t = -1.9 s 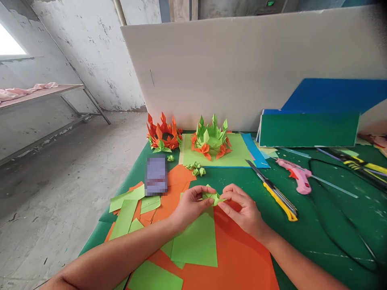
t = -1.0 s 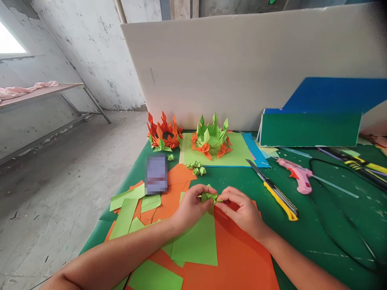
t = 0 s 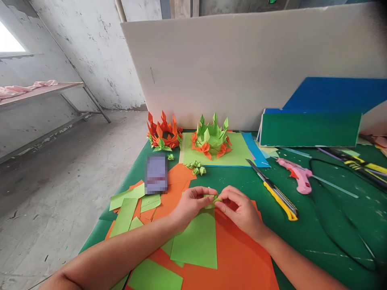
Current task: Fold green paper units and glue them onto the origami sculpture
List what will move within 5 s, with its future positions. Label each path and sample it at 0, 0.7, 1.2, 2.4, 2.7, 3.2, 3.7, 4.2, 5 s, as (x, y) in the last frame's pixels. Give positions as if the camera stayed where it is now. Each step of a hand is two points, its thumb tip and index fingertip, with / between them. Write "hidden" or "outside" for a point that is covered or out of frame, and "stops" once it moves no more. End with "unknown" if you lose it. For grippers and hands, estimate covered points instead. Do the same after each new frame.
left hand: (219, 197)/(217, 195) (219, 196)/(215, 194) (220, 198)/(213, 196) (219, 198)/(211, 189) (220, 199)/(208, 190) (222, 199)/(206, 188) (217, 195)/(214, 189) (218, 197)/(217, 190) (214, 201)/(218, 193)
right hand: (218, 201)/(221, 205) (219, 199)/(221, 201) (220, 198)/(222, 199) (217, 204)/(229, 209) (218, 204)/(229, 215) (222, 197)/(228, 213) (223, 197)/(221, 195) (221, 198)/(218, 191) (221, 199)/(218, 199)

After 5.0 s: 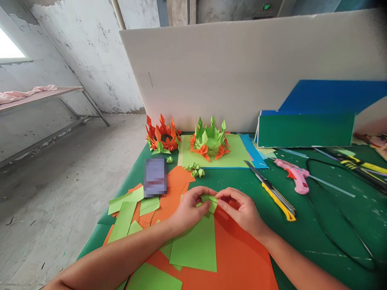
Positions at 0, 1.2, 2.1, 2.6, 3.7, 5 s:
small folded green paper piece: (210, 203) (213, 205) (214, 206) (213, 195) (212, 201) (215, 203)
left hand: (213, 203)/(216, 195) (219, 207)/(215, 196) (219, 199)/(208, 193) (213, 193)/(205, 187) (215, 197)/(214, 195) (223, 208)/(217, 195)
right hand: (219, 201)/(217, 201) (220, 198)/(223, 203) (221, 197)/(220, 199) (222, 197)/(219, 197) (216, 206)/(214, 210) (216, 202)/(219, 205)

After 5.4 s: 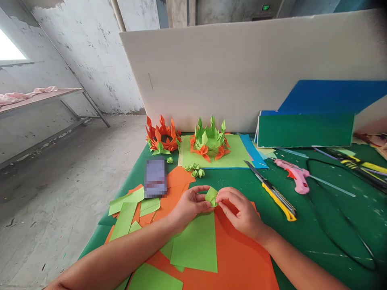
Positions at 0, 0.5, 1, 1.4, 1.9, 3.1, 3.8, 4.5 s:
left hand: (217, 202)/(210, 190) (217, 198)/(211, 193) (217, 197)/(213, 196) (216, 196)/(213, 196) (215, 196)/(212, 194) (221, 201)/(220, 205) (219, 200)/(216, 198) (219, 204)/(212, 194)
right hand: (222, 203)/(218, 205) (217, 207)/(213, 207) (217, 208)/(212, 210) (220, 205)/(214, 203) (221, 210)/(211, 208) (222, 201)/(222, 206) (218, 200)/(217, 201) (220, 200)/(219, 205)

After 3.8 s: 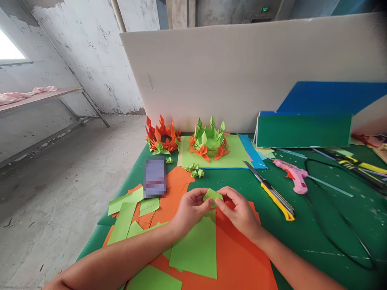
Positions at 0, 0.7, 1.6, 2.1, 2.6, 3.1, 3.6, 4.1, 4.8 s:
left hand: (218, 200)/(216, 198) (218, 203)/(211, 194) (217, 198)/(218, 198) (213, 194)/(211, 202) (212, 193)/(212, 199) (216, 196)/(213, 203) (217, 198)/(215, 203) (217, 197)/(215, 206) (217, 198)/(214, 201)
right hand: (217, 200)/(216, 201) (219, 199)/(218, 205) (214, 207)/(217, 203) (218, 202)/(216, 199) (220, 200)/(213, 196) (220, 198)/(221, 202) (220, 197)/(224, 203) (219, 199)/(222, 202) (218, 201)/(220, 204)

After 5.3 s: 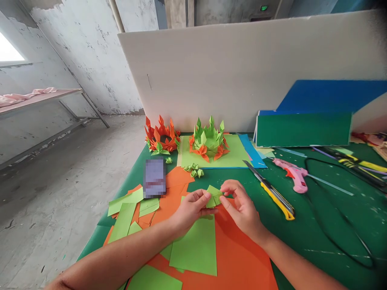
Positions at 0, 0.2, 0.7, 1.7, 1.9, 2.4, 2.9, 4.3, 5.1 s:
left hand: (212, 192)/(211, 200) (211, 192)/(212, 200) (211, 193)/(211, 196) (211, 191)/(210, 199) (212, 193)/(213, 201) (213, 195)/(221, 202) (219, 203)/(219, 204) (216, 209)/(222, 207) (217, 205)/(219, 210)
right hand: (223, 197)/(221, 194) (223, 199)/(216, 200) (218, 204)/(208, 202) (219, 203)/(214, 197) (218, 204)/(213, 198) (215, 206)/(213, 201) (217, 204)/(213, 201) (216, 201)/(218, 206) (217, 201)/(218, 205)

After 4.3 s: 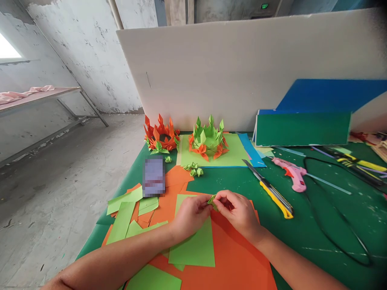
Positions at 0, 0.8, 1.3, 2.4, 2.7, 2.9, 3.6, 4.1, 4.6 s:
small folded green paper piece: (212, 201) (213, 200) (216, 200) (213, 196) (211, 192) (212, 193) (213, 195) (213, 194) (214, 198)
left hand: (215, 208)/(221, 205) (216, 204)/(218, 209) (216, 202)/(220, 206) (213, 193)/(211, 197) (212, 191)/(210, 196) (212, 191)/(209, 197) (220, 202)/(212, 199) (218, 200)/(211, 197) (216, 200)/(212, 199)
right hand: (216, 200)/(217, 204) (216, 200)/(217, 204) (216, 198)/(219, 197) (221, 197)/(216, 198) (220, 198)/(214, 198) (219, 200)/(213, 197) (221, 200)/(221, 202) stops

